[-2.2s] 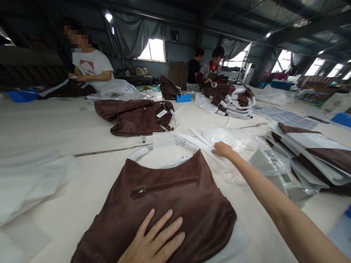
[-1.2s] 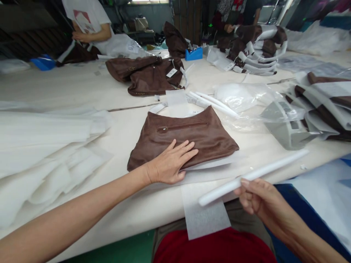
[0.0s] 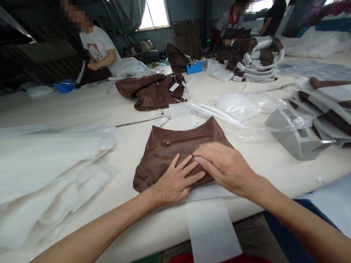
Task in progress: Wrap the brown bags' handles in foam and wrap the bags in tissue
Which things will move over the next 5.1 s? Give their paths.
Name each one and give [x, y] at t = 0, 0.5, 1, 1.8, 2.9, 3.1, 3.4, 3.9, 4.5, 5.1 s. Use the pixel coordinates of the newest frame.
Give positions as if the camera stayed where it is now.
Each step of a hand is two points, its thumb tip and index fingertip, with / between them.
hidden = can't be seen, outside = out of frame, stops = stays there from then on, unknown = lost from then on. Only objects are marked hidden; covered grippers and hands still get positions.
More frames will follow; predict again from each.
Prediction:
white tissue strip: [211, 230] [211, 230] [211, 230] [163, 103] [185, 160] [187, 159] [185, 162] [183, 155] [187, 156] [188, 148]
left hand: [188, 187]/[203, 174] [194, 151]/[196, 138] [192, 180]/[198, 158] [193, 181]/[197, 158] [187, 174]/[192, 173] [188, 173]/[191, 172] [187, 171]/[190, 170] [186, 174]/[189, 175] [185, 165]/[185, 168] [182, 162]/[181, 165]
right hand: [199, 167]/[191, 165] [203, 183]/[191, 171] [204, 169]/[197, 161] [178, 110]/[179, 108] [222, 194]/[203, 188] [247, 226]/[218, 227] [216, 239]/[198, 236] [190, 191]/[192, 193] [198, 154]/[199, 155] [180, 191]/[185, 160]

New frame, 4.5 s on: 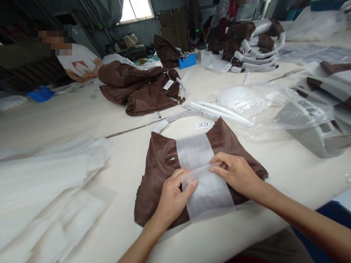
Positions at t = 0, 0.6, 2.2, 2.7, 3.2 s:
white tissue strip: [203, 179] [198, 164] [211, 154] stops
left hand: [196, 182]/[196, 184] [191, 176]/[190, 180] unknown
right hand: [210, 166]/[211, 166] [193, 214]/[194, 173] [342, 111]/[334, 117] outside outside

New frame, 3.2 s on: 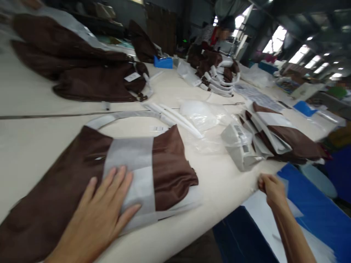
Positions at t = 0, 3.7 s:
piece of clear tape: [255, 186] [130, 175]
left hand: [134, 208]/[130, 177] [116, 216]/[119, 189]
right hand: [258, 172]/[263, 181] [250, 187]/[255, 199]

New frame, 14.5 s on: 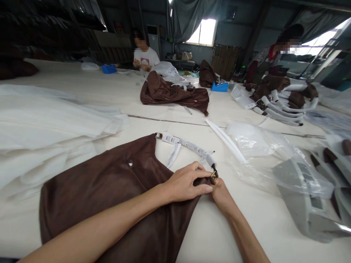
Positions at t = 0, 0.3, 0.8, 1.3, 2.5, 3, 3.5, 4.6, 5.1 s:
brown leather handbag: [121, 201] [122, 198] [128, 193] [135, 203] [137, 210] [137, 204] [137, 205] [142, 190] [140, 191]
left hand: [210, 191]/[214, 178] [210, 196]/[200, 182] [211, 199]/[196, 185] [213, 198]/[197, 187] unknown
right hand: [202, 185]/[202, 189] [208, 180]/[206, 175] [213, 180]/[210, 178] [214, 181]/[212, 178] [213, 175]/[210, 177] [213, 174]/[209, 176] [213, 172]/[209, 178] unknown

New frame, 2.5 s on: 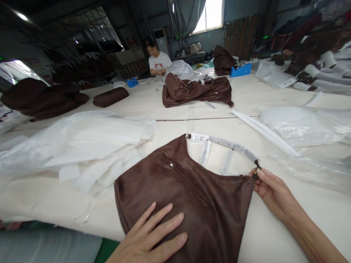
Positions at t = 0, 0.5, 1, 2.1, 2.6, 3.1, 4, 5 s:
brown leather handbag: [184, 205] [183, 200] [183, 200] [181, 186] [182, 187] [183, 190] [180, 195] [190, 190]

